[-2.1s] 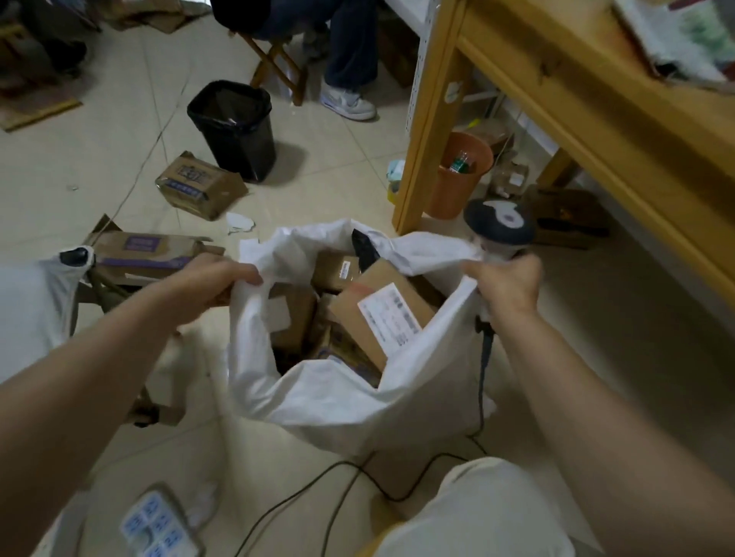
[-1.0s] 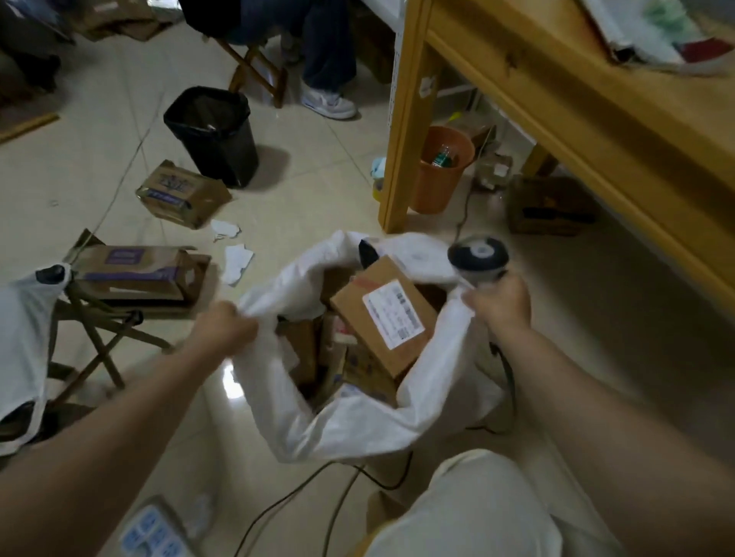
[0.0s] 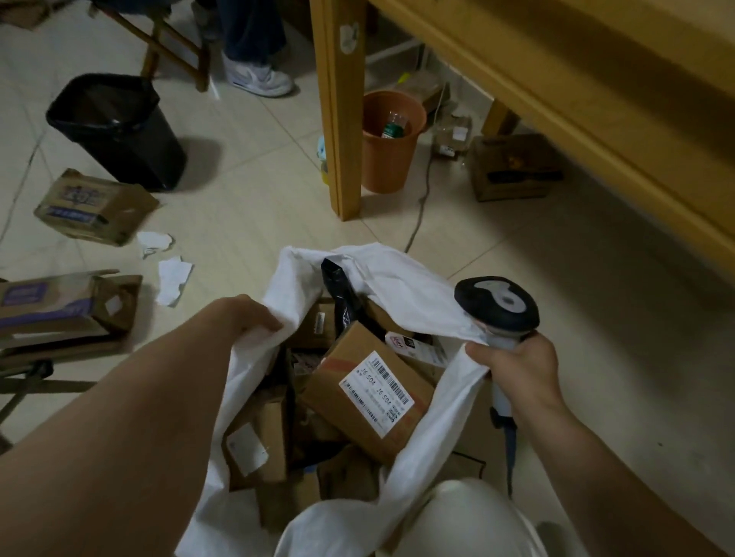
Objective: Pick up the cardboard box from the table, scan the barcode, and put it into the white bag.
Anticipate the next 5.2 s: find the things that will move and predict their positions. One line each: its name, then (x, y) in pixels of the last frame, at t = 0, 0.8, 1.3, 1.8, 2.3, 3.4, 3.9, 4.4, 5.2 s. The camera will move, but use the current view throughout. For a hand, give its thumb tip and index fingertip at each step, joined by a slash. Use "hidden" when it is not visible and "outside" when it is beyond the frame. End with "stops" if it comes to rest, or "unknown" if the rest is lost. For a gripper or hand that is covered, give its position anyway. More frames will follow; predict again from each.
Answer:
white woven bag: (339, 408) (321, 403) (424, 369) (334, 414) (291, 421) (287, 481) hidden hidden hidden
handheld barcode scanner: (500, 327) (497, 335) (495, 303) (473, 353) (461, 319) (491, 350) outside hidden hidden
left hand: (277, 324)/(252, 322) (347, 264)/(366, 230) (415, 180)/(425, 168) (261, 320)/(199, 278) (200, 401)/(189, 402) (176, 385)/(156, 378) (708, 346)/(671, 202) unknown
right hand: (469, 349)/(485, 330) (460, 346)/(478, 325) (464, 319)/(486, 293) (441, 372)/(466, 357) (449, 358)/(463, 338) (463, 373)/(486, 356) outside unknown

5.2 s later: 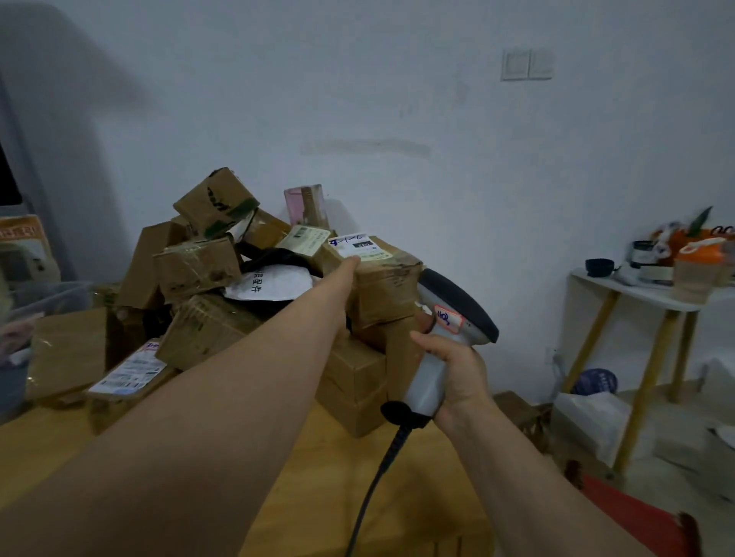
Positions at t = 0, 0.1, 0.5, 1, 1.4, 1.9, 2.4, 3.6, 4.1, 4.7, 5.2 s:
handheld barcode scanner: (442, 342) (444, 342) (442, 346) (341, 402) (104, 517) outside outside outside (296, 423) (265, 295) (250, 292)
taped cardboard box with 032 label: (373, 276) (373, 276) (373, 263) (165, 269) outside hidden hidden hidden hidden hidden hidden
P&G cardboard box with green tape: (216, 202) (216, 202) (216, 202) (216, 202) (216, 202) (216, 202) (216, 202) (216, 202) (216, 202) (230, 197) (237, 196)
left hand: (363, 254)/(340, 285) (371, 259)/(350, 287) (375, 275)/(361, 283) (227, 337)/(212, 325) outside outside outside outside (190, 398)/(175, 375) (220, 225)/(193, 194) (240, 219)/(194, 158)
right hand: (408, 340)/(415, 327) (404, 341)/(414, 328) (400, 344)/(410, 328) (276, 416)/(290, 402) outside outside outside outside (249, 421)/(261, 428) (227, 300)/(229, 299) (219, 299)/(221, 297)

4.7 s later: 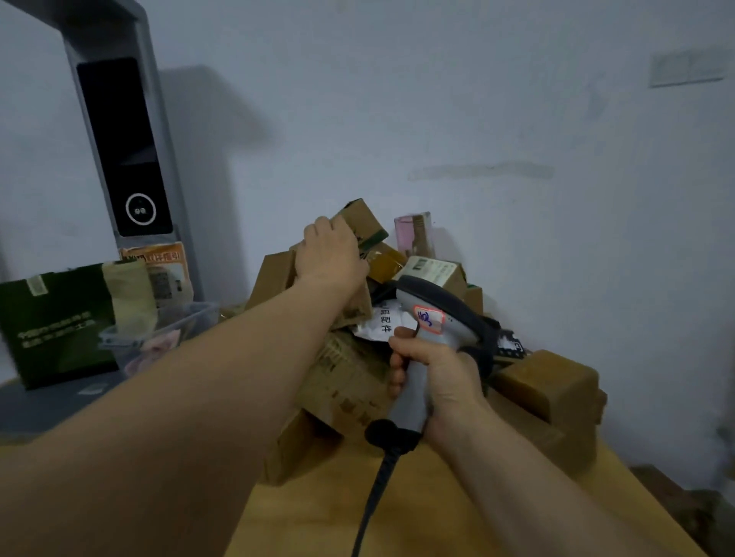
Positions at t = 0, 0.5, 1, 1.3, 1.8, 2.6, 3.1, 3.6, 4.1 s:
handheld barcode scanner: (427, 345) (397, 334) (424, 347) (425, 433) outside outside outside outside hidden
P&G cardboard box with green tape: (358, 226) (358, 224) (342, 216) (294, 232) outside (91, 543) outside outside outside
left hand: (362, 257)/(336, 226) (368, 249)/(331, 188) (365, 225)/(303, 189) (257, 244)/(225, 255) outside outside outside outside unknown
right hand: (383, 346)/(388, 346) (363, 340)/(368, 339) (379, 343)/(387, 350) (349, 427)/(361, 431) outside outside outside unknown

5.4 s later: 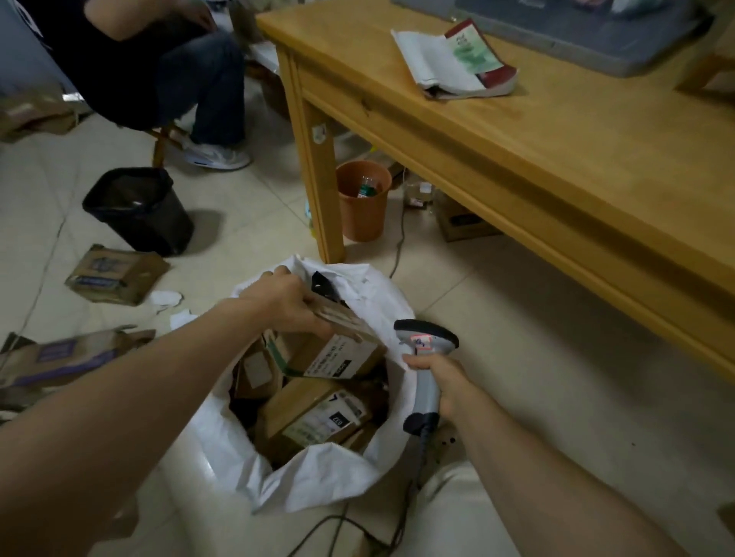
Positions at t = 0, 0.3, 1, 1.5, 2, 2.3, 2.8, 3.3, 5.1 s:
white woven bag: (308, 388) (318, 374) (311, 392) outside stops
handheld barcode scanner: (426, 362) (441, 320) (465, 356) outside hidden hidden hidden hidden (588, 368)
P&G cardboard box with green tape: (327, 342) (354, 351) (372, 373) hidden hidden hidden hidden hidden (367, 387)
taped cardboard box with 070 label: outside outside outside outside outside outside outside hidden (276, 403)
left hand: (341, 328)/(322, 305) (374, 357)/(376, 323) (363, 353)/(347, 308) (620, 248)/(612, 168) outside outside unknown
right hand: (399, 364)/(405, 365) (411, 319)/(428, 324) (428, 360)/(435, 354) outside unknown

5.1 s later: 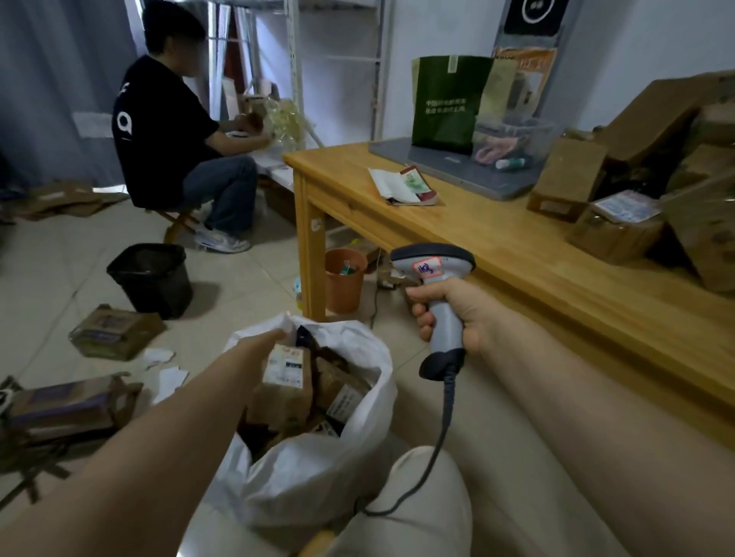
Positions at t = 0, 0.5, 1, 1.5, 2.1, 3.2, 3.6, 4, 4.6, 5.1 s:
handheld barcode scanner: (439, 296) (618, 263) outside (727, 285) (697, 297) (612, 262) (609, 263) (620, 268) (617, 252) (512, 302)
taped cardboard box with 070 label: (281, 385) hidden hidden hidden hidden hidden hidden hidden (301, 395) (301, 395)
small cardboard box with red-marked label: (617, 225) (617, 225) (617, 225) (620, 225) (549, 234) (527, 244) (520, 206) (512, 190) (496, 188) (364, 264)
left hand: (304, 321)/(292, 343) (499, 225)/(461, 218) (654, 243)/(584, 205) (635, 234)/(574, 194) (571, 221)/(555, 207) (518, 231)/(515, 248) (512, 236)/(489, 238) (505, 227)/(472, 220) (488, 224)/(457, 215) (367, 260)/(351, 274)
right hand: (404, 299)/(414, 299) (575, 242)/(578, 256) (701, 263)/(703, 272) (687, 266)/(685, 273) (653, 281)/(655, 285) (584, 238)/(578, 249) (574, 239)/(572, 252) (569, 266)/(588, 268) (566, 254)/(585, 258) (473, 301)/(486, 304)

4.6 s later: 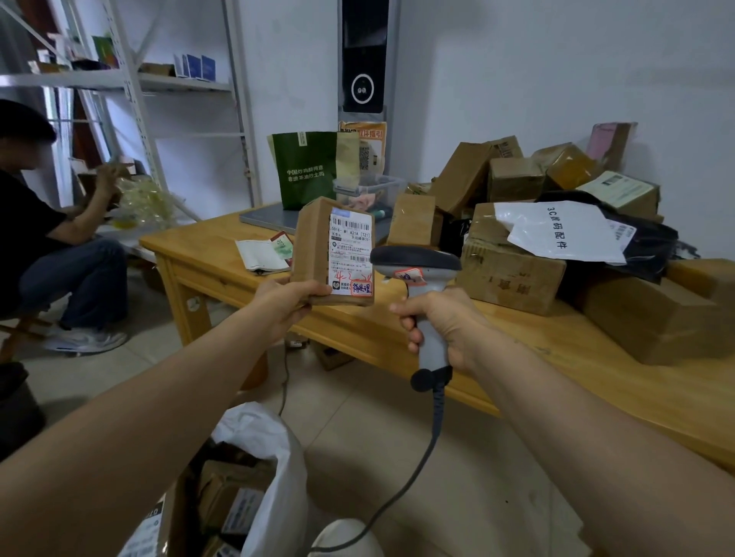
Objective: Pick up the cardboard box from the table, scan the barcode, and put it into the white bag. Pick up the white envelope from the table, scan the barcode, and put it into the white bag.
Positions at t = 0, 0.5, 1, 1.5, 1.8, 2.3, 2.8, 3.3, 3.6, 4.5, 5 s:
handheld barcode scanner: (423, 301) (355, 363) (334, 392) (326, 413) (323, 418) (333, 413) (444, 333) (616, 286) (623, 295) (498, 299) (435, 296)
small cardboard box with red-marked label: (335, 253) (221, 352) (202, 486) (212, 476) (240, 468) (239, 499) hidden hidden hidden hidden hidden
white plastic envelope: (563, 231) (563, 231) (563, 231) (563, 231) (563, 231) (563, 231) (563, 231) (563, 231) (565, 225) (434, 212) (369, 212)
left hand: (331, 289)/(308, 282) (220, 348)/(211, 363) (199, 483)/(183, 486) (226, 468)/(208, 461) (244, 492)/(229, 461) (229, 496)/(217, 490) (395, 321)/(381, 296) (499, 256)/(521, 221) (500, 247)/(509, 238) (401, 175)/(399, 171) (346, 159)/(344, 154)
right hand: (386, 310)/(400, 311) (321, 371)/(333, 371) (302, 402)/(311, 399) (298, 422)/(307, 419) (296, 426)/(304, 425) (306, 420)/(314, 417) (408, 335)/(419, 335) (572, 283)/(582, 285) (580, 288)/(591, 290) (461, 306)/(477, 301) (422, 316)/(429, 309)

